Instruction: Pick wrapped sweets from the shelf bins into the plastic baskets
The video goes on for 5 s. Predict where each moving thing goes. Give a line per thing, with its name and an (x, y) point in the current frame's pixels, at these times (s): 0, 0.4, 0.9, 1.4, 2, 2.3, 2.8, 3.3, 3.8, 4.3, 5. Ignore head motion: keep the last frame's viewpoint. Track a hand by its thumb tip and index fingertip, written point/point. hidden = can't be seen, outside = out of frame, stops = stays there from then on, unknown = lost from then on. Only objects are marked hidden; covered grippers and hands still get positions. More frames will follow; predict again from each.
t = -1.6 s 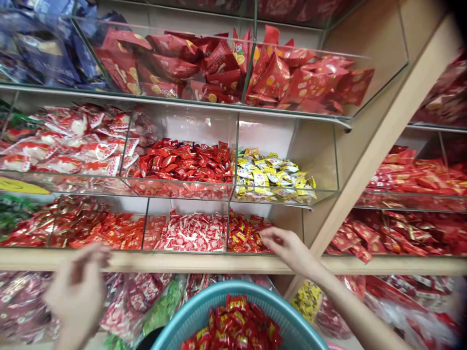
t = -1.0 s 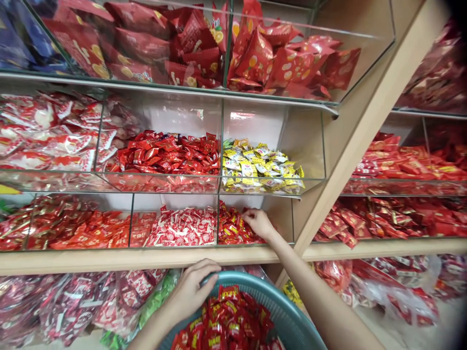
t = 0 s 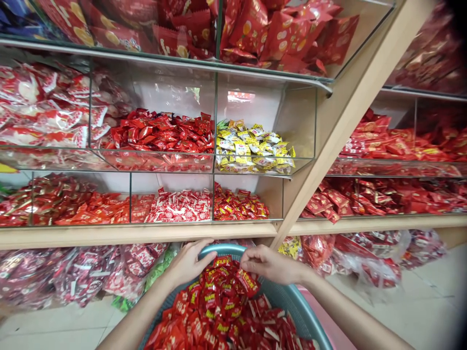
red and yellow wrapped sweet: hidden hidden hidden hidden hidden hidden (230, 190) (245, 191) (238, 273) hidden hidden
right hand: (242, 264)/(247, 275) (249, 274)/(251, 285) (247, 267)/(248, 276) (243, 264)/(243, 268) (238, 202)/(232, 200) (228, 189)/(230, 189) (232, 193)/(229, 184) (239, 195)/(241, 190) (237, 271)/(239, 273) (247, 296)/(243, 298) (239, 225)/(232, 226)

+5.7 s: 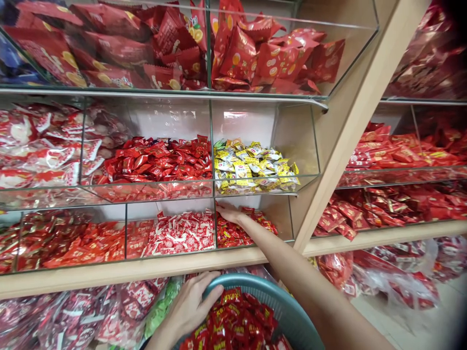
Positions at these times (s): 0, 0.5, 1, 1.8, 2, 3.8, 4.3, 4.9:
red and yellow wrapped sweet: hidden hidden hidden hidden hidden hidden (254, 233) (258, 294)
right hand: (214, 206)/(215, 209) (219, 217)/(219, 220) (233, 224)/(230, 227) (249, 213)/(243, 216) (235, 212)/(231, 212) (259, 234)/(258, 234) (256, 230)/(260, 241) (263, 288)/(264, 301)

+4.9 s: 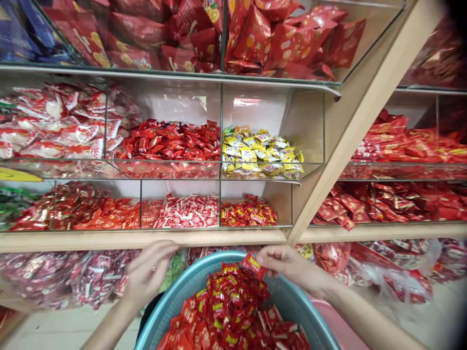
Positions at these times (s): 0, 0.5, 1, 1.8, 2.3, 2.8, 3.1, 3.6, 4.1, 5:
red and yellow wrapped sweet: hidden hidden hidden (246, 214) (244, 250) (245, 284) (245, 282) hidden hidden hidden
left hand: (165, 256)/(177, 251) (221, 255)/(231, 252) (224, 259)/(230, 251) (224, 260)/(231, 250) (224, 262)/(232, 251) (224, 262)/(232, 251) (223, 264)/(232, 252) (223, 263)/(231, 251) (223, 263)/(229, 251) (222, 254)/(227, 250)
right hand: (258, 259)/(258, 271) (249, 293)/(252, 303) (250, 252)/(250, 260) (249, 211)/(251, 218) (253, 238)/(255, 247) (251, 275)/(253, 285) (249, 270)/(252, 281) (247, 231)/(247, 238) (241, 207)/(241, 210) (252, 257)/(254, 264)

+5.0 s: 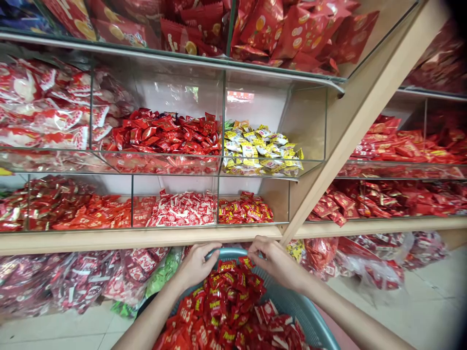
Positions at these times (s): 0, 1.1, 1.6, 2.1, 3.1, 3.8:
red and yellow wrapped sweet: hidden hidden (230, 212) (239, 253) hidden hidden
right hand: (250, 254)/(251, 261) (225, 216)/(222, 217) (233, 208)/(234, 212) (249, 248)/(249, 254) (243, 324)/(239, 328) (245, 219)/(244, 222)

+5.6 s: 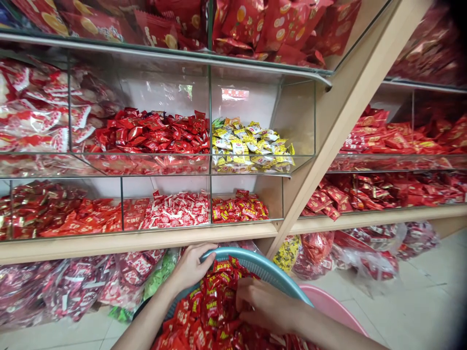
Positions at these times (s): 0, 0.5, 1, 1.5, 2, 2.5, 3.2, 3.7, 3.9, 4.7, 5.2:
red and yellow wrapped sweet: hidden hidden (217, 210) (236, 226) (236, 291) hidden hidden hidden hidden hidden hidden
red and yellow wrapped sweet: hidden hidden hidden hidden hidden hidden hidden hidden (224, 203) (232, 237) hidden
right hand: (244, 316)/(242, 320) (223, 205)/(221, 207) (219, 206)/(220, 211) (245, 216)/(245, 223) (243, 289)/(244, 294) (240, 308)/(236, 316) (228, 212)/(228, 214) (220, 210)/(220, 212) (226, 197)/(225, 201) (238, 225)/(237, 233) (232, 289)/(234, 297)

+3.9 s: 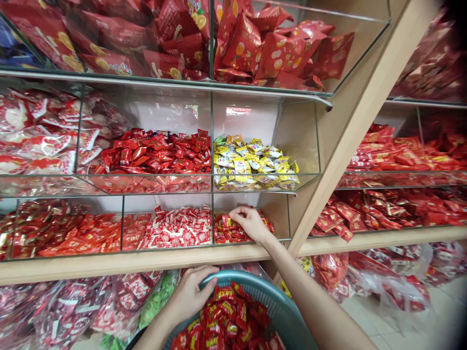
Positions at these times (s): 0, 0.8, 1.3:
red and yellow wrapped sweet: (227, 221) (235, 261) hidden
right hand: (229, 214)/(228, 218) (241, 248)/(241, 257) (236, 324)/(237, 334)

